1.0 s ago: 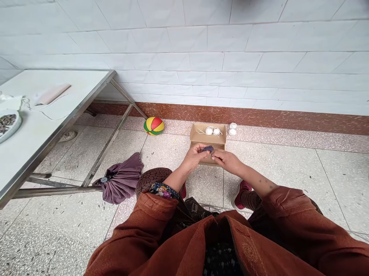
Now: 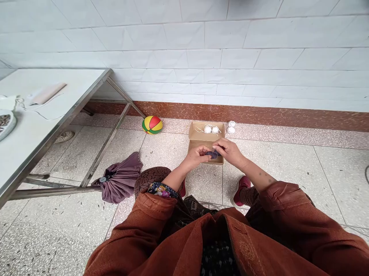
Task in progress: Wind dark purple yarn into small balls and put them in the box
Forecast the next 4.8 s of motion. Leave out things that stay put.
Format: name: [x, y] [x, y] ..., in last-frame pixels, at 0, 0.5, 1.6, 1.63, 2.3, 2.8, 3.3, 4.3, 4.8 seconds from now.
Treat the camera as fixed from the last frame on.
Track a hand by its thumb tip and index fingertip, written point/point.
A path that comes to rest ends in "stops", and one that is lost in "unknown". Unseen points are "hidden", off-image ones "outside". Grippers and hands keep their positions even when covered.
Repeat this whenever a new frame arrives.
dark purple yarn ball: [212, 154] [207, 150] [213, 154] [213, 153] [211, 154] [205, 148] [205, 146] [211, 151] [206, 149]
left hand: [213, 157]/[210, 153] [210, 153]/[204, 149] [214, 158]/[209, 153] [214, 157]/[208, 152] [212, 158]/[208, 147] [209, 152]/[205, 148] [207, 149]/[204, 144] [210, 154]/[207, 149] [208, 152]/[205, 148]
right hand: [213, 147]/[212, 150] [207, 160]/[206, 162] [211, 147]/[210, 151] [210, 149]/[210, 153] [212, 146]/[211, 150] [210, 149]/[209, 152] [206, 157]/[207, 161] [215, 146]/[215, 149] [212, 149]/[211, 152]

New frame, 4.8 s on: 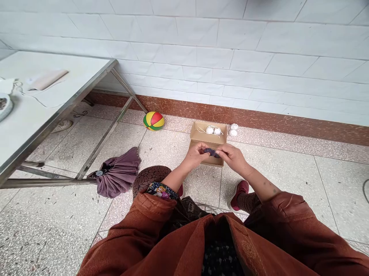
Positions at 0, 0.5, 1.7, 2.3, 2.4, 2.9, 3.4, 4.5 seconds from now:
dark purple yarn ball: [210, 151] [209, 149] [211, 149] [215, 153] [214, 152] [212, 150] [214, 156] [219, 185]
left hand: [212, 155]/[209, 150] [211, 152]/[208, 148] [212, 153]/[210, 148] [214, 156]/[214, 148] [214, 156]/[215, 148] [212, 155]/[212, 149] [218, 163]/[215, 155] [224, 192]/[222, 185]
right hand: [216, 152]/[215, 155] [209, 164]/[210, 168] [211, 158]/[213, 163] [216, 153]/[215, 157] [215, 155]/[213, 159] [214, 155]/[214, 159] [214, 158]/[219, 163] [220, 177]/[220, 179]

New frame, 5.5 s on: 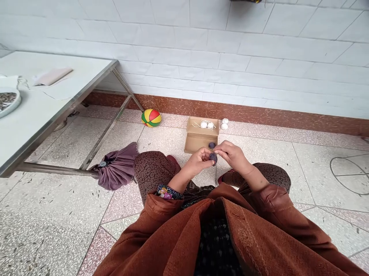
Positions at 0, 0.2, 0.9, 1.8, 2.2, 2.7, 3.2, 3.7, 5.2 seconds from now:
dark purple yarn ball: [213, 158] [210, 154] [213, 154] [208, 152] [213, 156] [212, 148] [208, 144] [221, 159] [212, 147]
left hand: [217, 163]/[213, 156] [213, 159]/[208, 153] [215, 160]/[211, 153] [212, 157]/[207, 150] [215, 161]/[211, 155] [216, 154]/[210, 148] [212, 147]/[205, 143] [222, 164]/[219, 157] [216, 153]/[210, 145]
right hand: [215, 151]/[212, 153] [212, 151]/[210, 155] [217, 149]/[215, 153] [211, 165]/[210, 169] [214, 145]/[214, 149] [213, 152]/[211, 154] [210, 159]/[208, 161] [221, 152]/[218, 153] [215, 154]/[212, 154]

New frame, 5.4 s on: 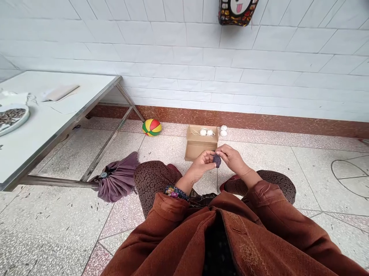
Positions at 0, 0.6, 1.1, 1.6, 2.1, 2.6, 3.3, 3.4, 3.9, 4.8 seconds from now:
dark purple yarn ball: [217, 160] [210, 155] [210, 156] [210, 156] [215, 158] [211, 156] [211, 161] [215, 164] [218, 166] [209, 164]
left hand: [218, 165]/[214, 155] [214, 159]/[207, 151] [212, 160]/[209, 153] [214, 160]/[208, 153] [218, 165]/[215, 156] [212, 160]/[208, 153] [214, 166]/[211, 158] [218, 170]/[216, 161] [219, 169]/[218, 164] [213, 168]/[210, 162]
right hand: [217, 152]/[215, 155] [212, 162]/[210, 163] [213, 160]/[212, 165] [214, 164]/[210, 160] [217, 158]/[216, 155] [220, 158]/[216, 154] [215, 163]/[215, 165] [218, 158]/[217, 161] [220, 158]/[221, 162] [215, 170]/[214, 172]

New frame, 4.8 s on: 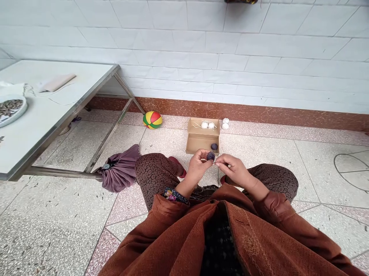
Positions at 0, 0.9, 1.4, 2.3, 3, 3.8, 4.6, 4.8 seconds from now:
dark purple yarn ball: [210, 156] [216, 160] [208, 155] [201, 152] [188, 148] [215, 163] [214, 163] [218, 165]
left hand: [214, 161]/[211, 154] [218, 164]/[214, 157] [211, 158]/[206, 153] [203, 153]/[198, 151] [187, 149]/[183, 149] [215, 168]/[216, 158] [218, 169]/[215, 162] [219, 170]/[216, 160]
right hand: [216, 163]/[215, 165] [216, 152]/[215, 155] [211, 169]/[210, 171] [215, 173]/[209, 172] unknown

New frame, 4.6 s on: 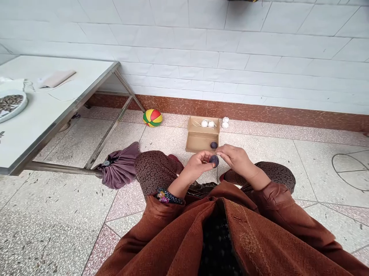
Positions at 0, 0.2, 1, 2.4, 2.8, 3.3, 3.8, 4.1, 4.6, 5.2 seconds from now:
dark purple yarn ball: [214, 160] [217, 162] [215, 162] [208, 151] [207, 145] [215, 152] [207, 142] [212, 136] [206, 126] [214, 137]
left hand: [217, 166]/[215, 159] [219, 166]/[216, 157] [218, 168]/[216, 160] [212, 156]/[206, 147] [208, 148]/[205, 140] [218, 156]/[213, 144] [209, 143]/[205, 137] [216, 138]/[209, 130] [207, 126]/[202, 122] [216, 137]/[212, 130]
right hand: [218, 154]/[215, 156] [219, 152]/[218, 157] [218, 156]/[216, 158] [214, 151]/[212, 154] [207, 154]/[207, 158] [218, 135]/[217, 139] [210, 155]/[210, 159] [215, 135]/[213, 138] [210, 127]/[208, 128] [211, 129]/[210, 130]

